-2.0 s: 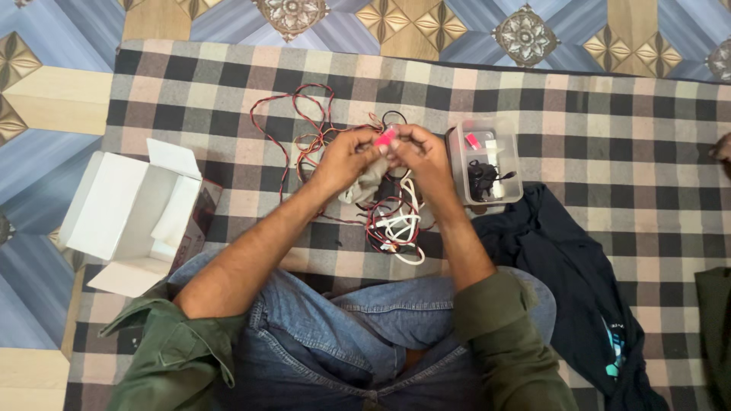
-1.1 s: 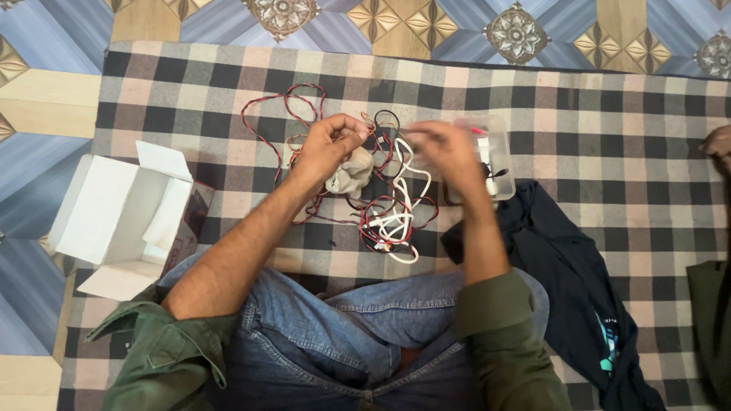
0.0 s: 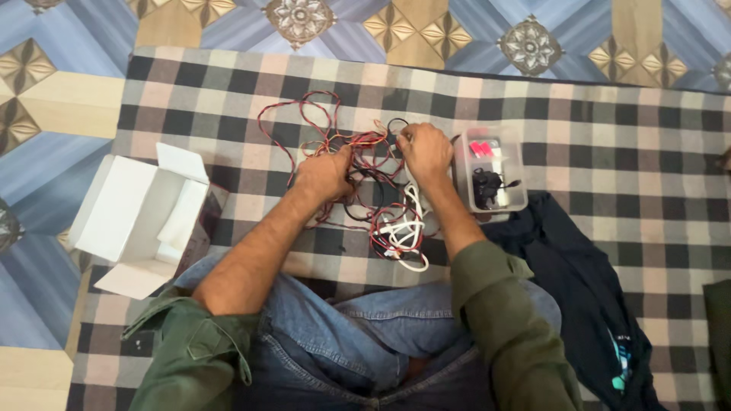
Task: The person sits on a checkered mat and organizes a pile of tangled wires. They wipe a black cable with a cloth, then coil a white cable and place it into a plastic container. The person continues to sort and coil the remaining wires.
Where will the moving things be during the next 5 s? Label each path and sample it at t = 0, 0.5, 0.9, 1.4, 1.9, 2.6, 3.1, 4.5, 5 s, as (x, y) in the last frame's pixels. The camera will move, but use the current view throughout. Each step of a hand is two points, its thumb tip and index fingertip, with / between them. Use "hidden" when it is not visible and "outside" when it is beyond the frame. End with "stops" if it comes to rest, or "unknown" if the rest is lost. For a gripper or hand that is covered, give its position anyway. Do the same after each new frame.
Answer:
off-white wiping cloth: (418, 183) (416, 154) (433, 143) (456, 157) (500, 129) (539, 145) (556, 95) (396, 160) (413, 156)
black USB cable: (372, 177) (364, 181) (383, 76) (372, 103) (311, 61) (338, 109) (316, 78) (379, 134) (381, 114)
white cable: (405, 226) (405, 226) (405, 226) (395, 213) (333, 182) (342, 208) stops
left hand: (349, 188)/(343, 155) (337, 188)/(334, 161) (390, 100)/(399, 77) (372, 108)/(343, 98) (243, 49)/(231, 55) (230, 45)/(232, 53) (276, 51)/(288, 36) (396, 138)/(388, 120) (402, 116)/(399, 98)
right hand: (398, 137)/(404, 133) (398, 94)/(407, 94) (438, 75)/(438, 87) (485, 112)/(487, 111) (554, 100)/(555, 101) (593, 101)/(581, 112) (590, 107)/(618, 74) (419, 134)/(419, 121) (433, 128)/(438, 116)

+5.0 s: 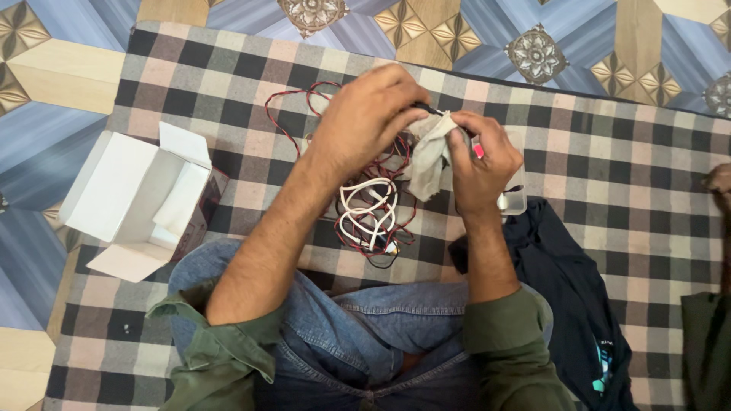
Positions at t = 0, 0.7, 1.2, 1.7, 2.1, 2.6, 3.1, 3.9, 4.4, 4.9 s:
off-white wiping cloth: (429, 154) (439, 148) (418, 152) (424, 151) (416, 151) (409, 158) (453, 134) (441, 135) (433, 134) (409, 142)
black USB cable: (425, 108) (312, 60) (405, 114) (401, 87) (384, 76) (376, 81) (340, 47) (327, 128) (351, 130) (371, 122)
left hand: (425, 113)/(423, 95) outside (415, 131)/(408, 100) (378, 72)/(366, 53) (349, 48)/(334, 35) (344, 46)/(327, 36) (311, 34)/(311, 27) (323, 128)/(317, 125) (348, 131)/(344, 128) (414, 91)/(411, 87)
right hand: (452, 127)/(458, 116) (456, 125)/(459, 113) (435, 131)/(437, 121) (445, 125)/(448, 117) (433, 127)/(439, 119) (423, 131)/(422, 150) (475, 118)/(474, 104) (468, 116)/(463, 107) (464, 119)/(460, 108) (409, 134)/(415, 106)

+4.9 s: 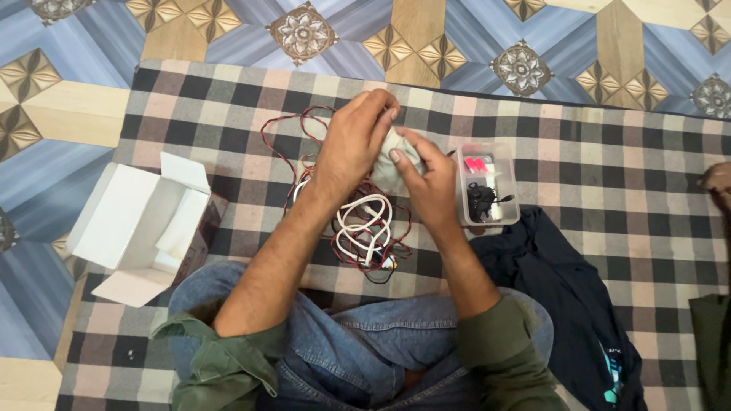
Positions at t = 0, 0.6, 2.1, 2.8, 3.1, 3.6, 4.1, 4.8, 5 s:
off-white wiping cloth: (394, 161) (443, 156) (452, 151) (474, 152) (484, 141) (448, 144) (481, 147) (396, 177) (390, 173)
black USB cable: (361, 144) (396, 125) (416, 131) (329, 91) (286, 92) (410, 147) (342, 89) (422, 114) (411, 108)
left hand: (395, 114)/(392, 110) (365, 113)/(350, 108) (429, 145)/(423, 109) (111, 37)/(113, 30) (24, 49)/(36, 49) (409, 137)/(401, 136) (364, 92)/(357, 83) (411, 128)/(413, 113) (392, 113)/(392, 119)
right hand: (394, 153)/(397, 127) (445, 146)/(450, 135) (461, 142)/(472, 122) (468, 148)/(479, 136) (482, 138)/(491, 128) (445, 142)/(455, 129) (481, 131)/(488, 120) (400, 154)/(409, 130) (380, 170)/(385, 150)

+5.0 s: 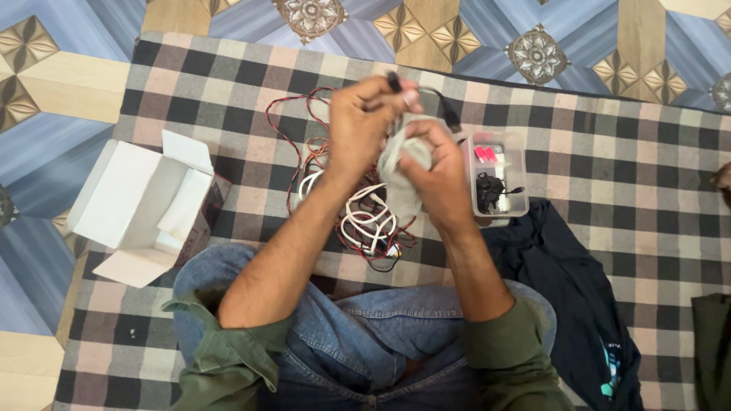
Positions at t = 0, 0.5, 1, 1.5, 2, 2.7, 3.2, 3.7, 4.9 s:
off-white wiping cloth: (402, 160) (439, 125) (421, 165) (442, 164) (475, 140) (453, 142) (475, 123) (451, 145) (464, 139)
black USB cable: (427, 91) (384, 70) (411, 110) (396, 121) (376, 117) (420, 172) (428, 161) (431, 173) (436, 167)
left hand: (406, 97)/(406, 103) (366, 72)/(369, 69) (413, 104)/(407, 93) (391, 86)/(391, 74) (387, 87)/(382, 86) (433, 146)/(423, 144) (441, 142)/(423, 146) (449, 153)/(438, 151) (441, 148)/(439, 171)
right hand: (391, 156)/(398, 136) (464, 120)/(460, 104) (418, 138)/(416, 133) (434, 139)/(423, 140) (498, 110)/(482, 105) (451, 123)/(454, 117) (509, 110)/(482, 90) (460, 122)/(447, 122) (487, 116)/(463, 108)

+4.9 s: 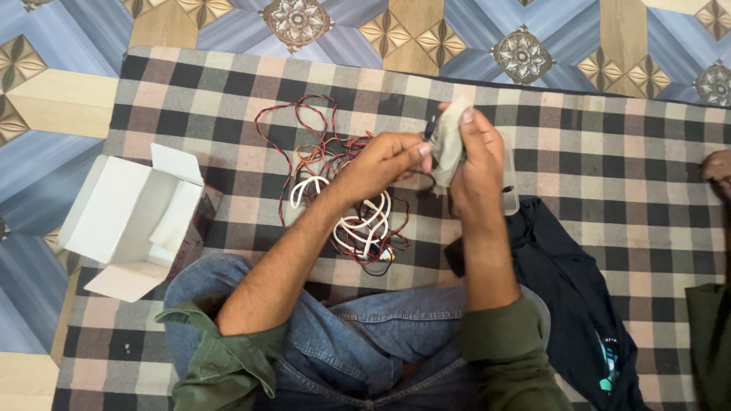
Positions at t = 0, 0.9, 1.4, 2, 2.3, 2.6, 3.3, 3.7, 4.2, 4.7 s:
off-white wiping cloth: (448, 140) (421, 165) (439, 156) (375, 185) (400, 209) (395, 195) (395, 221) stops
black USB cable: (424, 169) (398, 101) (372, 107) (372, 117) (301, 82) (297, 84) (377, 107) (410, 127) (398, 107) (418, 105)
left hand: (427, 150)/(426, 173) (403, 116)/(408, 125) (345, 80)/(355, 83) (372, 108)/(357, 100) (273, 54)/(255, 58) (269, 67)/(269, 67) (350, 108)/(356, 91) (405, 133)/(405, 123) (398, 108)/(408, 106) (372, 100)/(377, 91)
right hand: (471, 117)/(448, 110) (426, 140)/(405, 153) (447, 126)/(426, 134) (377, 166)/(370, 176) (396, 173)/(401, 183) (393, 165)/(395, 166) (424, 130)/(416, 122) (429, 127)/(446, 112) (381, 156)/(396, 121) (429, 116)/(432, 106)

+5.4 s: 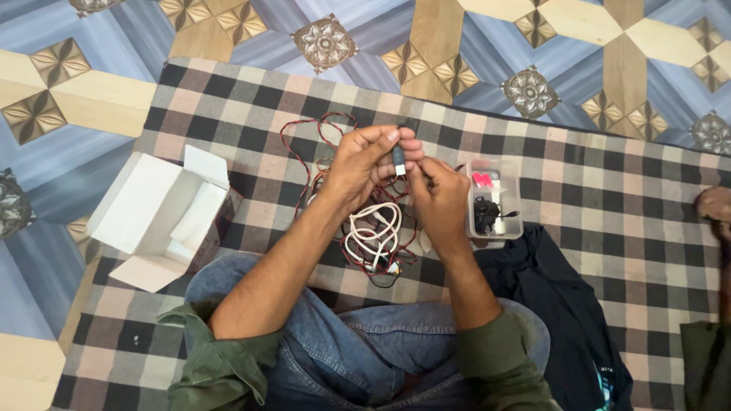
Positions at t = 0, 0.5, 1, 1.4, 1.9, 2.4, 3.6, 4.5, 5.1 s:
black USB cable: (400, 156) (386, 148) (415, 161) (409, 159) (397, 163) (412, 174) (407, 167) (389, 148) (414, 164)
left hand: (391, 132)/(408, 134) (380, 136)/(389, 129) (404, 179)/(405, 172) (405, 159)/(415, 163) (394, 148)/(401, 137) (402, 180)/(411, 176) (402, 168)/(407, 161) (391, 146)/(392, 140) (406, 177)/(408, 172)
right hand: (411, 166)/(412, 168) (399, 176)/(399, 173) (417, 164)/(425, 160) (420, 159)/(417, 153) (391, 177)/(393, 174) (418, 173)/(429, 165) (421, 165)/(425, 164) (394, 176)/(396, 168) (417, 162)/(422, 152)

